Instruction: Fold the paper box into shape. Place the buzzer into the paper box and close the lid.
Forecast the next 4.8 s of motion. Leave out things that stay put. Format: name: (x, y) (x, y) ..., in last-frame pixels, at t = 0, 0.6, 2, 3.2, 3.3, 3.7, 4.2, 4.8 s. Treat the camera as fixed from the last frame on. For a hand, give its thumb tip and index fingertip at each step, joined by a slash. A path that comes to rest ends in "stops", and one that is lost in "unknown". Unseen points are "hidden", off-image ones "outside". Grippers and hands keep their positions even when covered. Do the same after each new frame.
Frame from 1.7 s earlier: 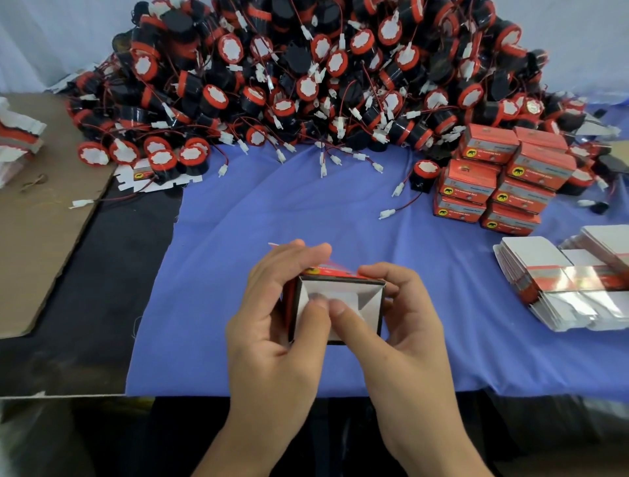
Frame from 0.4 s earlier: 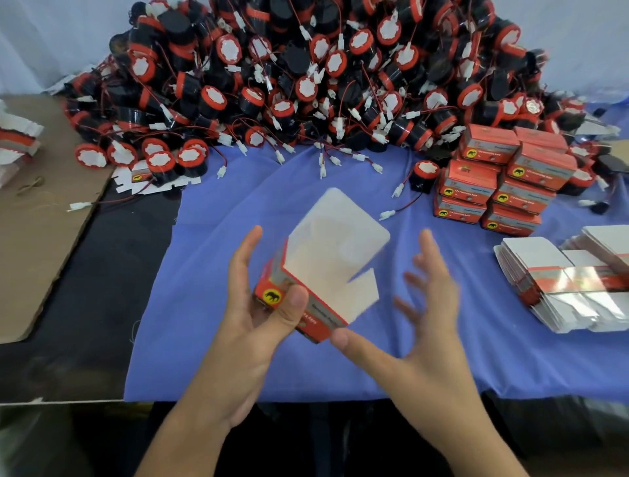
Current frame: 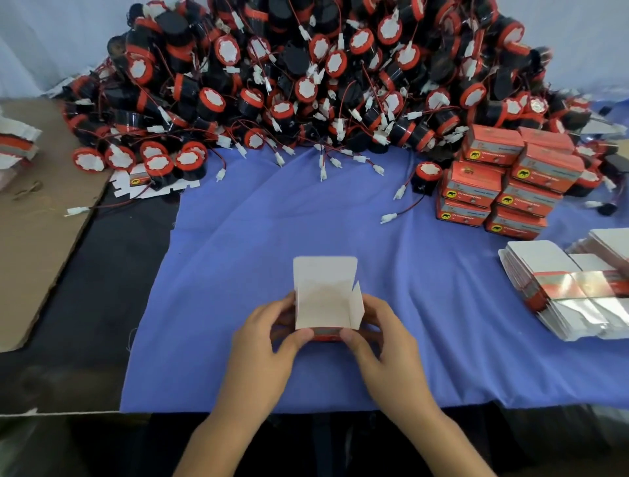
red paper box: (326, 305) (326, 309) (326, 309) (324, 289) (325, 290) (318, 283) stops
black and red wired buzzer: hidden hidden (294, 118) (325, 303) (324, 304) hidden hidden hidden
left hand: (307, 332)/(303, 293) (272, 219)/(279, 204) (316, 133)/(291, 106) (340, 316)/(325, 314) (337, 317)/(328, 314) (314, 345)/(327, 335) (294, 325)/(298, 320) (296, 329)/(289, 322)
right hand: (346, 331)/(347, 299) (372, 207)/(350, 209) (385, 117)/(398, 127) (342, 267)/(342, 272) (341, 269)/(337, 276) (306, 292)/(303, 296) (293, 299)/(298, 309) (296, 312)/(296, 318)

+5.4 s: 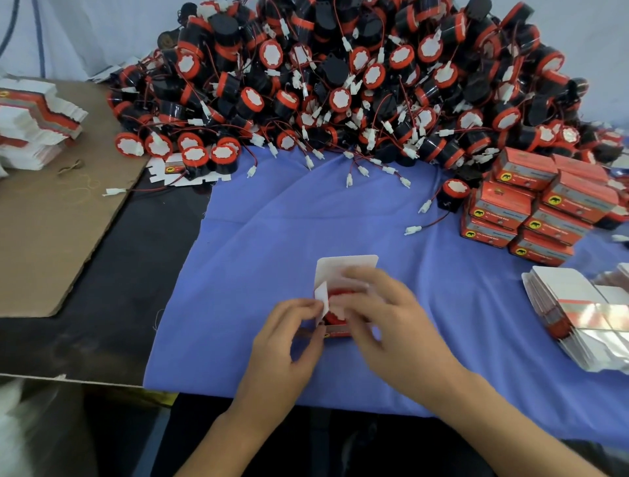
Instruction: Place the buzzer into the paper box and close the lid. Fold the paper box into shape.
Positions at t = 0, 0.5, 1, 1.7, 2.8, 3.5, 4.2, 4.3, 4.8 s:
red paper box: (342, 303) (344, 304) (345, 311) (342, 310) (429, 260) (524, 180) stops
red paper box: (588, 315) (588, 315) (588, 315) (588, 315) (588, 315) (588, 315) (588, 315) (590, 318) (519, 278)
left hand: (321, 329)/(327, 311) (324, 314)/(327, 295) (335, 337)/(333, 303) (325, 323)/(328, 298) (406, 258)/(412, 251) (492, 198)/(506, 166) (580, 330)/(600, 324) (581, 333)/(602, 322) (543, 267)/(541, 248)
right hand: (357, 305)/(332, 299) (356, 301)/(362, 266) (363, 329)/(356, 300) (364, 326)/(350, 298) (443, 305)/(455, 262) (517, 206)/(532, 180) (593, 338)/(614, 340) (595, 341)/(614, 342) (557, 322)/(565, 309)

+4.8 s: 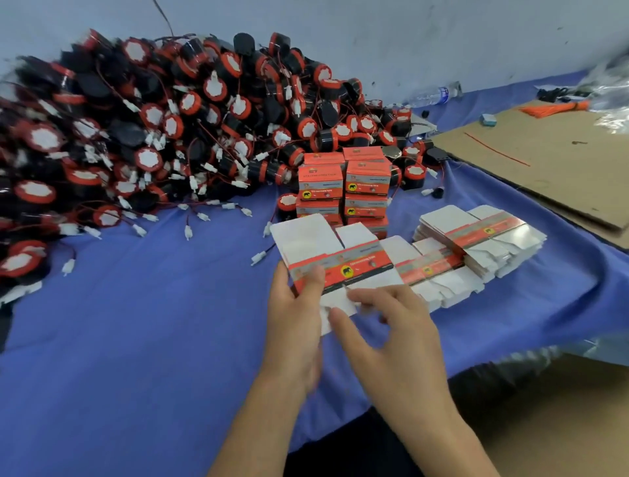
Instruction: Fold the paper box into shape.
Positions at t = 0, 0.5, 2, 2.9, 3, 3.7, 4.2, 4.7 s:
red paper box: (337, 269) (191, 342) (158, 416) (128, 424) (123, 419) (104, 429) (128, 419) (125, 411)
left hand: (320, 263)/(316, 246) (155, 352)/(150, 332) (142, 457)/(89, 401) (72, 434)/(83, 397) (46, 440)/(74, 395) (41, 439)/(61, 402) (92, 447)/(78, 409) (83, 445)/(64, 409)
right hand: (335, 313)/(346, 294) (196, 386)/(179, 327) (122, 404)/(110, 391) (116, 390)/(102, 379) (124, 401)/(111, 364) (67, 473)/(120, 438) (111, 438)/(104, 401) (95, 455)/(135, 352)

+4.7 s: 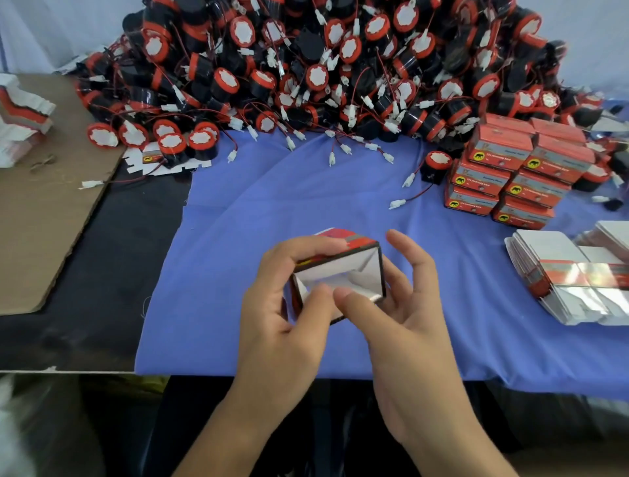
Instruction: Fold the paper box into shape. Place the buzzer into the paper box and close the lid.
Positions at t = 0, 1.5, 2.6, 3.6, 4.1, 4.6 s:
red paper box: (337, 277) (356, 277) (345, 283) stops
black and red wired buzzer: (436, 166) (436, 166) (436, 166) (426, 150) (371, 106) (355, 243)
left hand: (319, 287)/(341, 251) (364, 322)/(340, 244) (340, 187)/(350, 171) (423, 164)/(418, 145) (397, 115)/(367, 103) (382, 266)/(354, 247)
right hand: (337, 297)/(377, 233) (329, 324)/(357, 228) (383, 177)/(392, 171) (407, 171)/(418, 155) (422, 153)/(408, 157) (426, 199)/(433, 204)

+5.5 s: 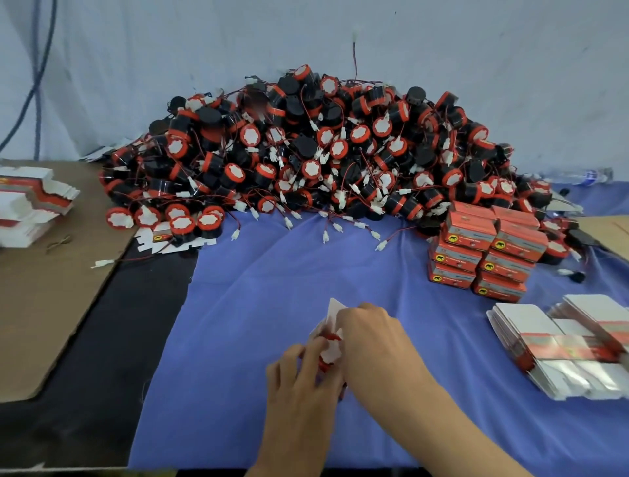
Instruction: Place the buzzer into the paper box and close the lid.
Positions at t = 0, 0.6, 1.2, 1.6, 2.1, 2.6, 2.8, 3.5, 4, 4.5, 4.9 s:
red paper box: (332, 344) (329, 343) (345, 336) (342, 336) (340, 347) (343, 352) (345, 355) (344, 349) stops
black and red wired buzzer: (330, 352) (325, 354) hidden hidden hidden (333, 357) (336, 362) (333, 363) (341, 366) hidden hidden
left hand: (325, 393)/(343, 360) (341, 379)/(342, 355) (339, 384)/(334, 374) (311, 370)/(313, 356) (343, 362)/(316, 349) (336, 352)/(319, 346) (338, 354)/(320, 348) (315, 345)/(313, 335) (311, 359)/(326, 353) (315, 360)/(329, 343) (314, 364)/(323, 345)
right hand: (350, 343)/(346, 349) (336, 339)/(333, 334) (316, 341)/(309, 337) (309, 344)/(309, 351) (332, 335)/(328, 343) (347, 346)/(345, 342) (344, 346)/(348, 343) (342, 361)/(322, 345) (324, 361)/(319, 352) (328, 346)/(331, 350) (324, 359)/(316, 364)

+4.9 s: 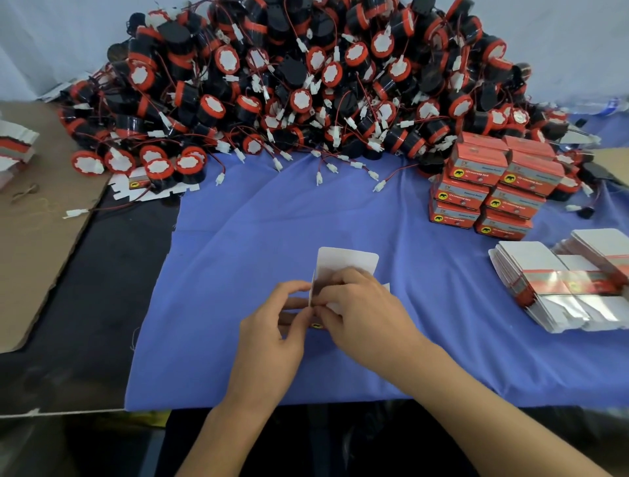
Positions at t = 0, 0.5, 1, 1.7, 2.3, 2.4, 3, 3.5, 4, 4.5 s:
red paper box: (339, 290) (338, 292) (343, 301) (344, 308) (340, 309) (340, 309) (356, 298) (445, 224) (443, 220) (443, 220)
left hand: (307, 309)/(316, 288) (326, 295)/(318, 302) (332, 305)/(328, 280) (338, 317)/(328, 275) (327, 323)/(328, 295) (327, 327)/(327, 297) (343, 310)/(331, 289) (426, 235)/(433, 218) (441, 225)/(437, 195) (545, 308)/(555, 290)
right hand: (318, 303)/(310, 308) (337, 302)/(336, 314) (360, 295)/(365, 267) (358, 321)/(350, 291) (360, 322)/(349, 296) (361, 324)/(350, 296) (376, 322)/(386, 299) (442, 247)/(448, 225) (461, 245)/(487, 218) (558, 313)/(574, 309)

